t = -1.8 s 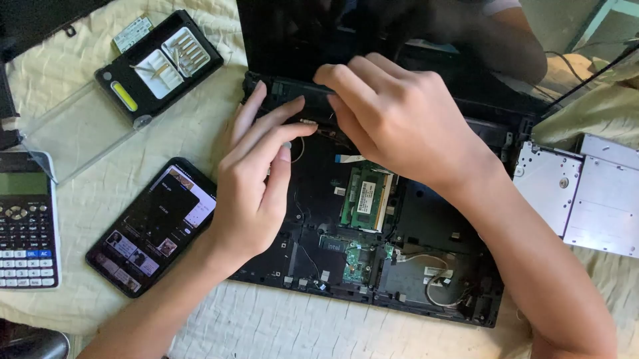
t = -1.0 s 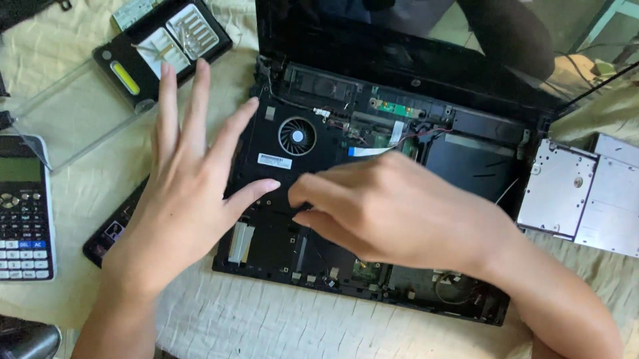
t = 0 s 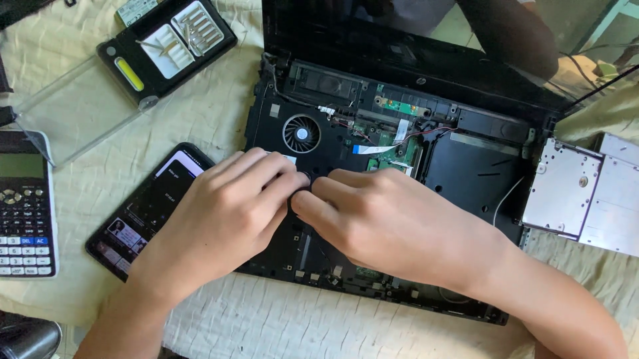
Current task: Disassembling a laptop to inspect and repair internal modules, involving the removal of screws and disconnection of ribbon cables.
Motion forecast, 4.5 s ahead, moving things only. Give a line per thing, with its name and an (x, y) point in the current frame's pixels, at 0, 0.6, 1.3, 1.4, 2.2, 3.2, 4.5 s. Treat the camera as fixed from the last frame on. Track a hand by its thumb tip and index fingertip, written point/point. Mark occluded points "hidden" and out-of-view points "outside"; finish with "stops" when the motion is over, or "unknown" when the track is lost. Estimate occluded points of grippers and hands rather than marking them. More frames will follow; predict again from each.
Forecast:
left hand: (282, 197)/(301, 178) (283, 196)/(299, 176) (277, 200)/(301, 179) (276, 200)/(300, 180) (282, 201)/(299, 183) (297, 249)/(319, 221) (308, 223)/(317, 205)
right hand: (337, 208)/(325, 208) (337, 211)/(323, 209) (309, 210)/(306, 205) (307, 213)/(309, 210) (315, 238)/(306, 235) (308, 241)/(318, 241) (317, 221)/(329, 217)

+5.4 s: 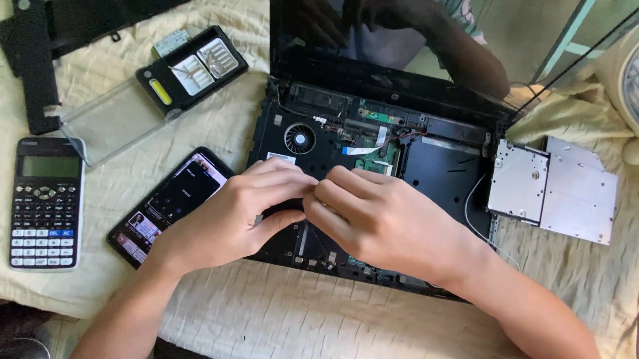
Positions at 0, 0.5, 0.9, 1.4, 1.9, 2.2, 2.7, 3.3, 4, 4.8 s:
small precision screwdriver: hidden hidden hidden hidden hidden hidden hidden hidden (278, 173) (275, 189)
left hand: (302, 220)/(318, 195) (311, 205)/(314, 195) (305, 210)/(319, 197) (312, 213)/(314, 198) (305, 214)/(314, 197) (308, 214)/(313, 199) (315, 218)/(316, 202) (303, 205)/(298, 186) (278, 180)/(281, 170) (275, 191)/(278, 179)
right hand: (329, 211)/(313, 197) (304, 196)/(330, 202) (330, 217)/(307, 199) (311, 201)/(330, 204) (326, 219)/(312, 209) (325, 212)/(314, 202) (313, 208)/(319, 198) (295, 197)/(304, 194) (281, 178)/(286, 170) (281, 190)/(269, 180)

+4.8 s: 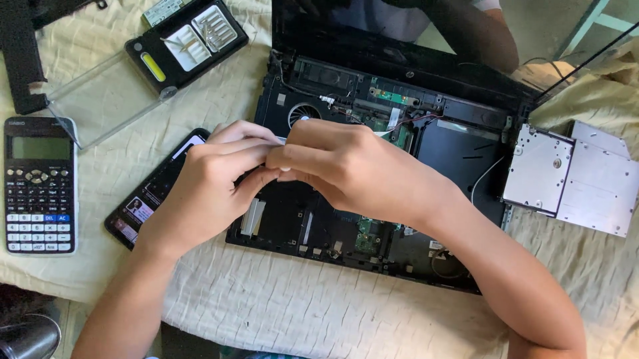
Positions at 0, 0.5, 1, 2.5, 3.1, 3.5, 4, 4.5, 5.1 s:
small precision screwdriver: (281, 170) (282, 156) (279, 141) hidden (286, 155) hidden hidden hidden hidden
left hand: (281, 171)/(284, 158) (280, 167)/(286, 151) (284, 167)/(284, 147) (290, 168)/(290, 147) (283, 166)/(284, 143) (278, 175)/(287, 144) (286, 171)/(286, 148) (283, 177)/(286, 143) (287, 174)/(289, 150)
right hand: (288, 172)/(275, 160) (267, 161)/(307, 158) (284, 156)/(293, 151) (292, 157)/(290, 151) (265, 157)/(291, 145) (287, 173)/(274, 163) (273, 156)/(294, 154) (264, 169)/(268, 142) (260, 177)/(283, 148)

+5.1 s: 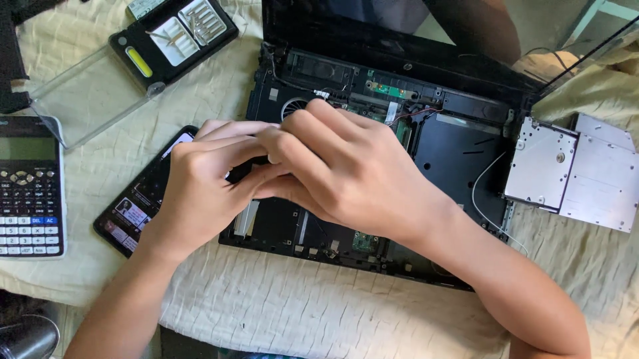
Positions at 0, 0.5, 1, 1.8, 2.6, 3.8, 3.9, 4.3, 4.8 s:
left hand: (284, 171)/(284, 146) (276, 167)/(281, 145) (273, 170)/(282, 149) (275, 186)/(277, 160) (278, 194)/(286, 141) (262, 186)/(262, 168) (262, 182)/(261, 174) (250, 192)/(271, 165) (257, 184)/(252, 174)
right hand: (253, 177)/(276, 146) (278, 164)/(250, 139) (283, 174)/(265, 160) (263, 168)/(273, 166) (258, 173)/(281, 175) (268, 181)/(267, 175) (269, 185)/(262, 175) (271, 190)/(248, 179) (253, 193)/(244, 183)

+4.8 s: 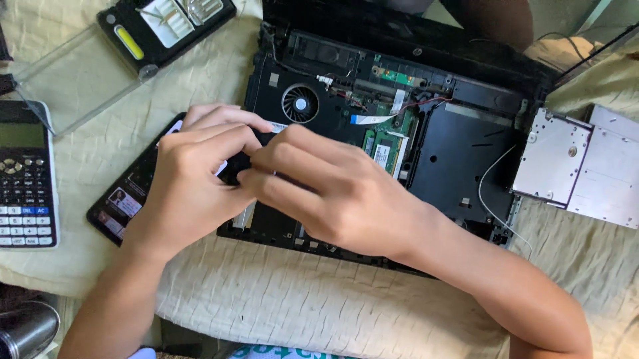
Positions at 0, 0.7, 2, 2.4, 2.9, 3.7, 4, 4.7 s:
left hand: (263, 174)/(257, 164) (280, 182)/(270, 163) (261, 181)/(280, 158) (279, 177)/(271, 163) (258, 180)/(267, 165) (272, 183)/(275, 153) (260, 182)/(267, 162) (261, 181)/(263, 160)
right hand: (259, 186)/(249, 175) (255, 164)/(276, 166) (272, 180)/(270, 179) (267, 165)/(272, 158) (242, 190)/(259, 174) (259, 171)/(258, 161) (260, 172)/(248, 155) (260, 174)/(247, 155)

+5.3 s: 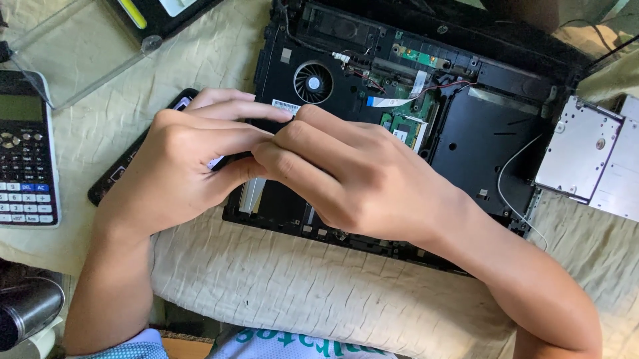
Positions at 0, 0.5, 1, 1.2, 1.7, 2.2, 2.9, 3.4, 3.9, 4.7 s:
left hand: (267, 172)/(280, 149) (272, 173)/(273, 153) (283, 167)/(268, 141) (267, 173)/(269, 154) (279, 169)/(270, 154) (280, 163)/(266, 140) (274, 166)/(261, 148) (270, 172)/(263, 150) (269, 171)/(267, 143) (267, 168)/(262, 141)
right hand: (272, 162)/(261, 147) (249, 169)/(249, 133) (266, 157)/(260, 139) (265, 164)/(241, 155) (268, 166)/(248, 166) (269, 156)/(252, 150) (270, 173)/(239, 174) (251, 186)/(240, 168) (271, 166)/(240, 165) (273, 172)/(239, 166)

